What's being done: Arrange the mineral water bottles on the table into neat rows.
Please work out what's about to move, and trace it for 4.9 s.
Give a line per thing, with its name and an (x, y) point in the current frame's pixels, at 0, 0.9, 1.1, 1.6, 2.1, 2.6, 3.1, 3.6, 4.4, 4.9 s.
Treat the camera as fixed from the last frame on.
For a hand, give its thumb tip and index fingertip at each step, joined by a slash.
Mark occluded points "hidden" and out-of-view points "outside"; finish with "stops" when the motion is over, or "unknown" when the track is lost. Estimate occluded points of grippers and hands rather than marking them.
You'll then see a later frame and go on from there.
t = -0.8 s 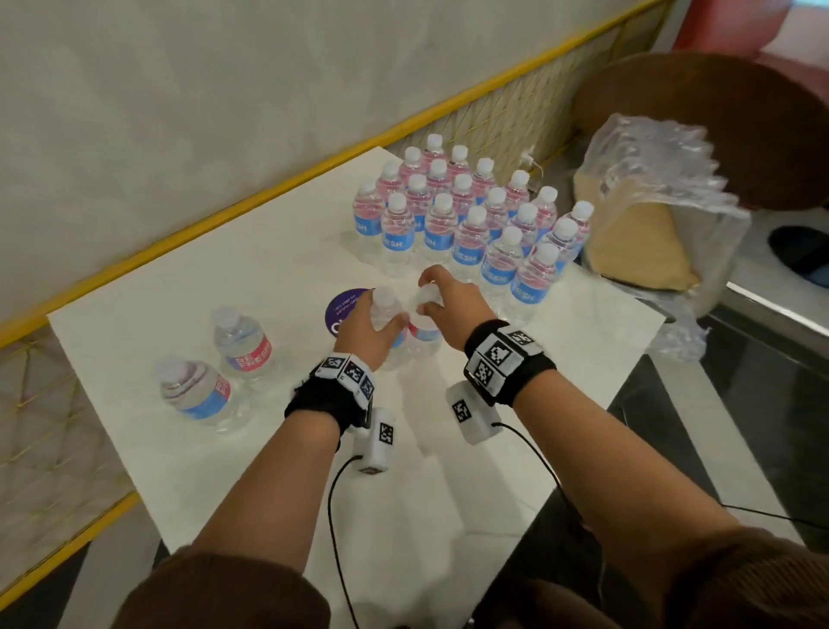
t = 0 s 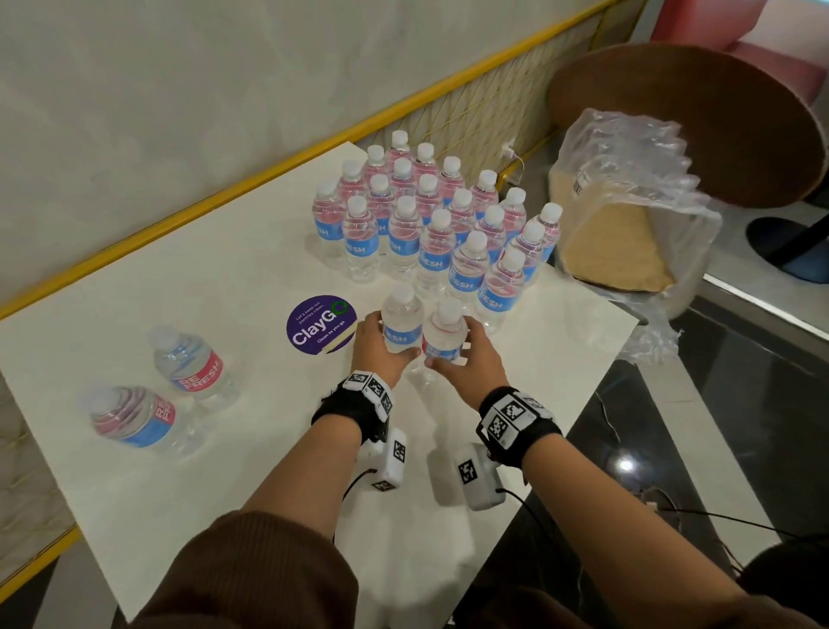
small water bottle with blue and pink label: (403, 324) (378, 272) (379, 264) (379, 260) stops
small water bottle with blue and pink label: (443, 340) (414, 285) (412, 280) stops
small water bottle with blue and pink label: (140, 419) (140, 419) (140, 419) (140, 419) (140, 419) (140, 419) (136, 415) (295, 371) (437, 322) (434, 321)
small water bottle with blue and pink label: (193, 366) (193, 366) (193, 366) (193, 366) (193, 366) (193, 366) (190, 371) (338, 380) (480, 336) (475, 331)
left hand: (423, 353)/(394, 322) (388, 307)/(363, 290) (390, 301)/(374, 294) (385, 295)/(363, 286) (384, 294)/(362, 281) (250, 354)/(244, 346) (178, 414)/(95, 407) (318, 389)/(281, 346) (451, 353)/(429, 315) (451, 347)/(421, 323)
right hand: (428, 358)/(453, 318) (406, 315)/(428, 294) (404, 312)/(427, 295) (405, 311)/(430, 291) (405, 310)/(431, 295) (295, 359)/(303, 348) (150, 366)/(167, 332) (328, 362)/(336, 333) (457, 348)/(488, 315) (463, 356)/(489, 325)

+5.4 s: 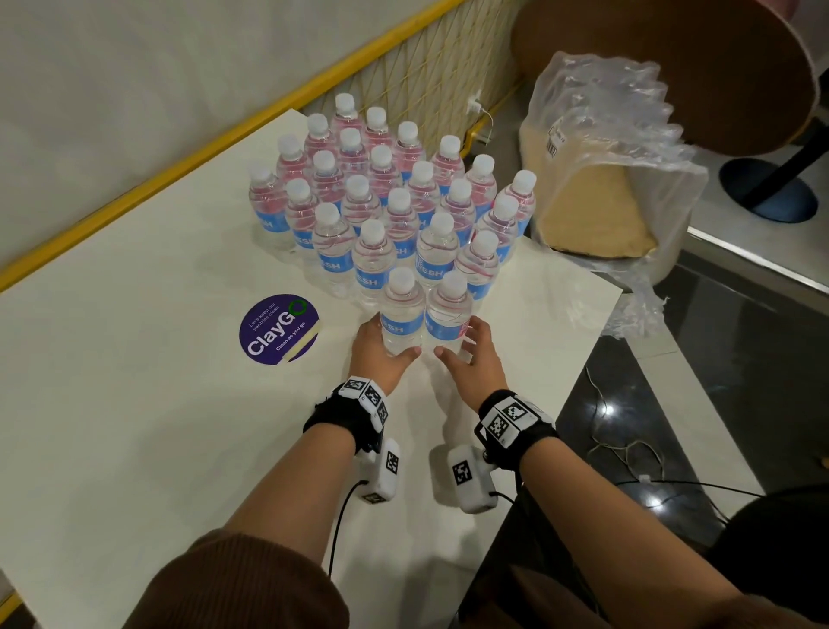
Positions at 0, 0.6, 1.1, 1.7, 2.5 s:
small water bottle with blue and pink label: (402, 313) (399, 310) (399, 304) (407, 290) (407, 288)
left hand: (420, 348)/(390, 318) (414, 344)/(383, 314) (407, 339)/(378, 321) (406, 325)/(386, 314) (410, 317)/(390, 318)
right hand: (436, 347)/(464, 317) (416, 334)/(458, 310) (432, 341)/(463, 315) (429, 339)/(460, 324) (430, 335)/(461, 318)

